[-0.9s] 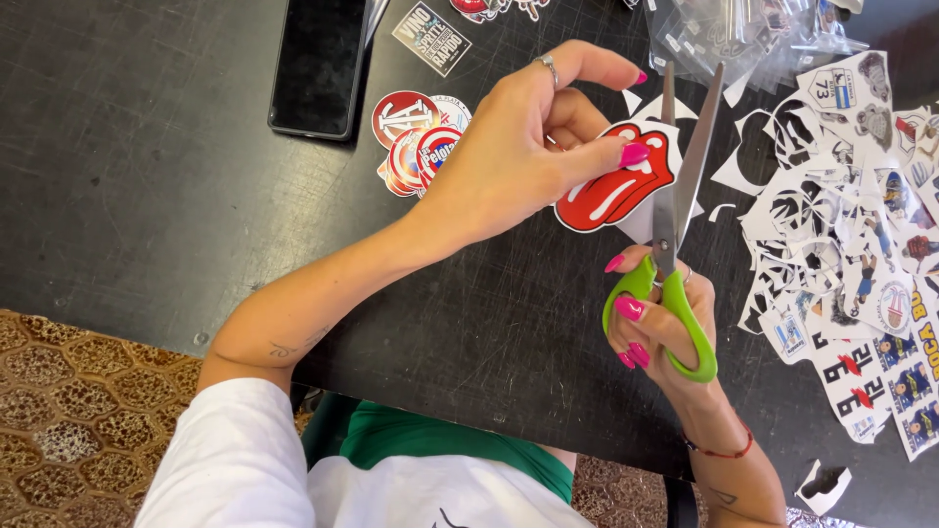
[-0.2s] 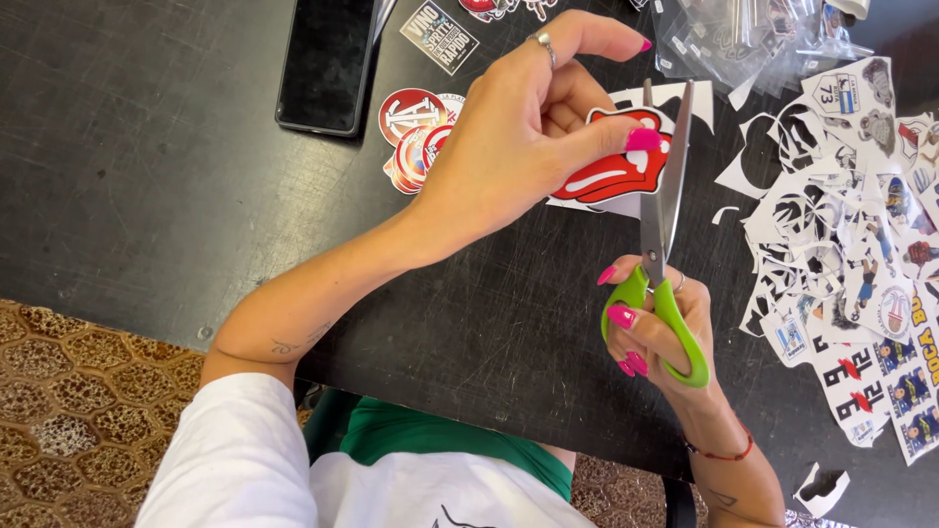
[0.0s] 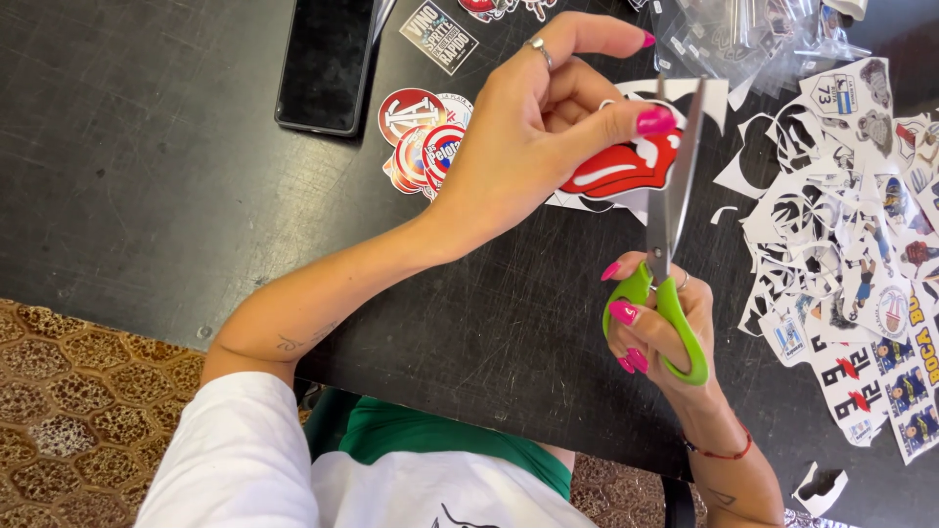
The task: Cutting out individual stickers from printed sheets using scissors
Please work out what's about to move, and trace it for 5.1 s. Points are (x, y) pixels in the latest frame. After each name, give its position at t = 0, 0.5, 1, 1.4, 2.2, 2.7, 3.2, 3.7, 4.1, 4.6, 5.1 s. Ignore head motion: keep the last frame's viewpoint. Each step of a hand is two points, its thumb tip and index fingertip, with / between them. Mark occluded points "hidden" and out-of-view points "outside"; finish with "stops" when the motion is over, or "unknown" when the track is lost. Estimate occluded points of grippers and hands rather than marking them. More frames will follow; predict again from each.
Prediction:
green-handled scissors: (659, 257) (680, 253) (679, 254) (689, 254) (691, 247) (691, 243) (700, 240) (699, 246) (697, 252) (686, 255) (673, 261)
red lips and tongue sticker: (622, 153) (658, 154) (656, 159) (667, 171) (667, 176) (668, 174) (663, 186) (660, 178) (654, 169) (643, 161) (630, 151)
left hand: (636, 109)/(636, 56) (646, 157)/(595, 182) (647, 162)/(592, 188) (655, 178)/(590, 200) (659, 198)/(611, 219) (661, 193)/(591, 209) (652, 204)/(580, 200) (649, 196)/(617, 212) (650, 183)/(562, 177) (636, 160)/(564, 171) (620, 150)/(594, 166)
right hand: (617, 305)/(612, 280) (632, 308)/(624, 268) (633, 303)/(625, 270) (639, 309)/(625, 276) (638, 292)/(632, 266) (636, 286)/(632, 262) (651, 291)/(646, 257) (654, 297)/(645, 262) (647, 301)/(640, 272) (640, 307)/(632, 278) (632, 314)/(625, 285)

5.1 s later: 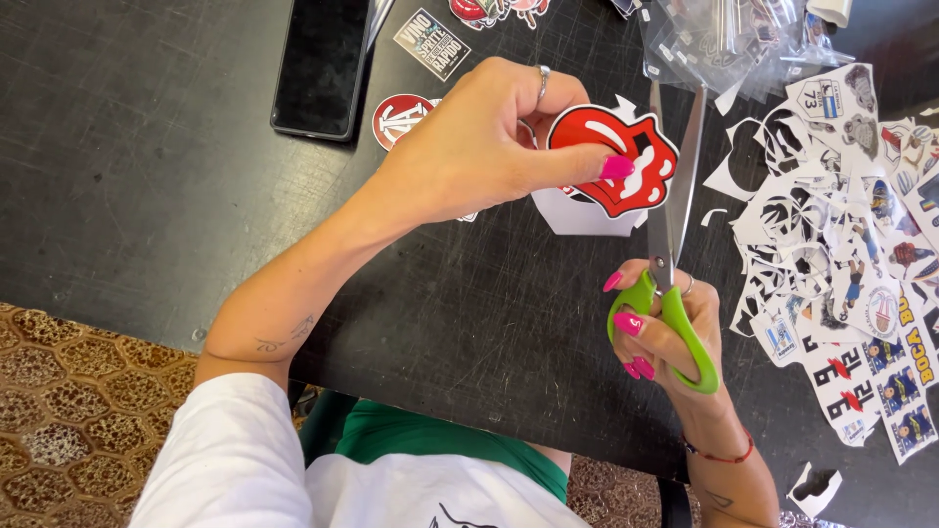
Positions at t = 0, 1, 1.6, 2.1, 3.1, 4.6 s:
red lips and tongue sticker: (615, 158) (608, 179) (610, 176) (634, 216) (631, 205) (609, 184)
left hand: (605, 158)/(580, 173) (607, 173)/(576, 192) (607, 173)/(577, 191) (636, 227)/(566, 220) (624, 213)/(594, 229) (604, 188)/(541, 189)
right hand: (622, 318)/(616, 290) (611, 322)/(597, 283) (615, 319)/(604, 286) (627, 319)/(607, 284) (629, 315)/(614, 283) (607, 305)/(603, 285)

